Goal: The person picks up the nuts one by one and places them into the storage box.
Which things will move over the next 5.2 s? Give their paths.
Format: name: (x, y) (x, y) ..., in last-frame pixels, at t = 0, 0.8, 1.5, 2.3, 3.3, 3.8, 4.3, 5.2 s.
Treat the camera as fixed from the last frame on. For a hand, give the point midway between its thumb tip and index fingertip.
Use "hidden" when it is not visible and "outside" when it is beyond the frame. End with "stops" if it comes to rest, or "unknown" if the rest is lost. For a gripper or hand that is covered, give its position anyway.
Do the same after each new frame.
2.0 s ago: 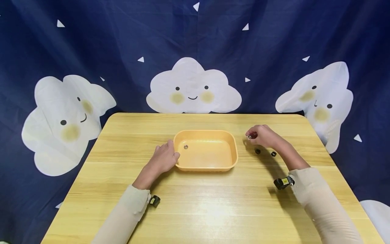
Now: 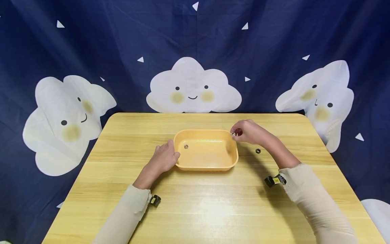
large silver nut: (233, 135) (217, 137) (208, 139) (200, 143) (193, 145) stops
right hand: (232, 136) (215, 139) (206, 141) (199, 146) (192, 148) stops

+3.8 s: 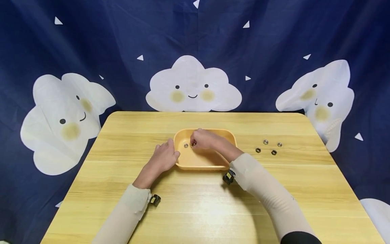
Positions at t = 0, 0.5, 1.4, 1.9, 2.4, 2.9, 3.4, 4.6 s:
right hand: (192, 147) (191, 148) (192, 148) (192, 148) (196, 147) (198, 142) (203, 141) (214, 139)

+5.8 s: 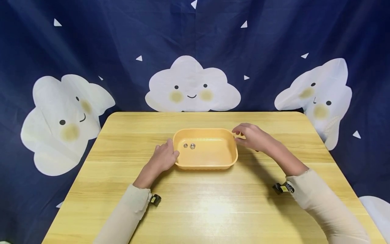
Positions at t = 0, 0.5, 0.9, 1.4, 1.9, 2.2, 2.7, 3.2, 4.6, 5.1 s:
black nut: (257, 149) (257, 149) (257, 149) (257, 149) (257, 149) (257, 149) (257, 149) (256, 149) (250, 145) (247, 140)
right hand: (234, 137) (244, 138) (251, 142) (254, 146) (257, 149) (256, 150) (256, 150) (255, 151) (250, 147) (247, 142)

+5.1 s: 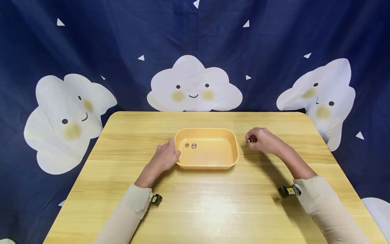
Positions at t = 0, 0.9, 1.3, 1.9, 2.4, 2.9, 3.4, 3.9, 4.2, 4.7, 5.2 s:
black nut: (249, 140) (237, 136) (233, 135) (221, 136) (214, 138) (207, 141) (202, 143) (199, 145) stops
right hand: (249, 142) (236, 137) (232, 136) (220, 137) (212, 139) (206, 142) (200, 144) (198, 147) stops

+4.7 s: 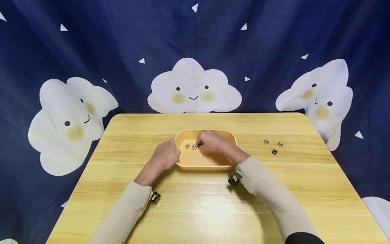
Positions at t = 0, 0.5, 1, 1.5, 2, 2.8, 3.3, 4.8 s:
right hand: (198, 148) (198, 148) (198, 148) (203, 147) (206, 142) (231, 131) (244, 129) (259, 137)

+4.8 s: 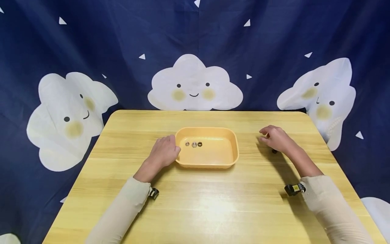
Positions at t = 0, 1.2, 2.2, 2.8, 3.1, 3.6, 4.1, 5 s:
silver nut: hidden (266, 140) (266, 140) (266, 140) (265, 141) (260, 139) (259, 136) (251, 134)
right hand: (260, 136) (265, 140) (264, 141) (264, 141) (264, 142) (261, 139) (257, 137) (250, 134)

